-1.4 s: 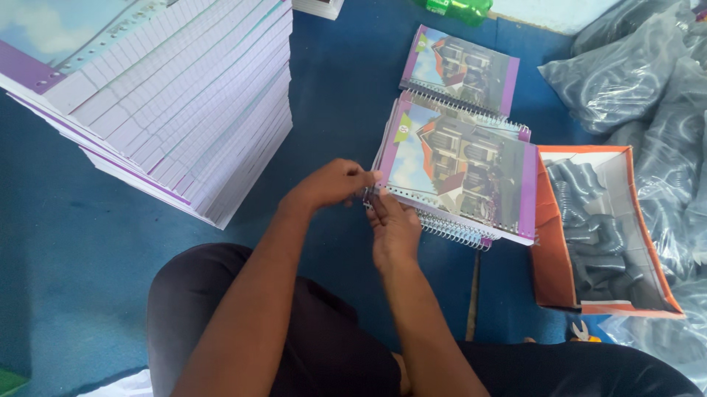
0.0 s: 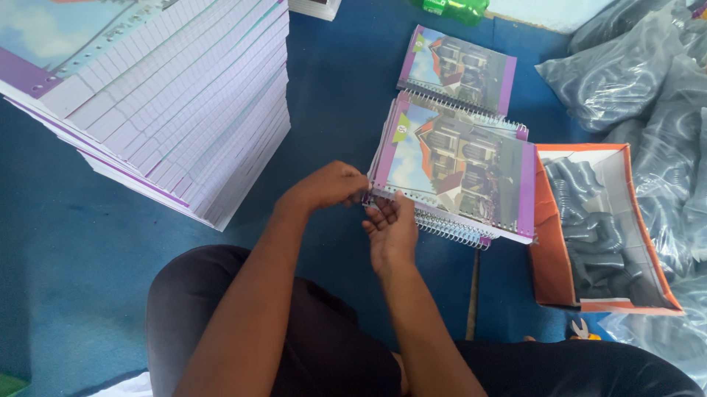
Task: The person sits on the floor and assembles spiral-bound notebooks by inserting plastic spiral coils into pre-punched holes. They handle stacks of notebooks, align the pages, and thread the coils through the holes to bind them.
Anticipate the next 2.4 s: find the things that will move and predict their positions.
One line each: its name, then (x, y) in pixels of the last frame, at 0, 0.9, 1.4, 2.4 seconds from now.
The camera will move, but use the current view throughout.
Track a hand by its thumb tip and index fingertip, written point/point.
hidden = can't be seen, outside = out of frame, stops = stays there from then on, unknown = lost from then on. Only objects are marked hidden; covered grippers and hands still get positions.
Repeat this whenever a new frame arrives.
left hand: (368, 182)/(366, 193) (373, 189)/(367, 196) (364, 196)/(366, 193) (376, 175)/(363, 180)

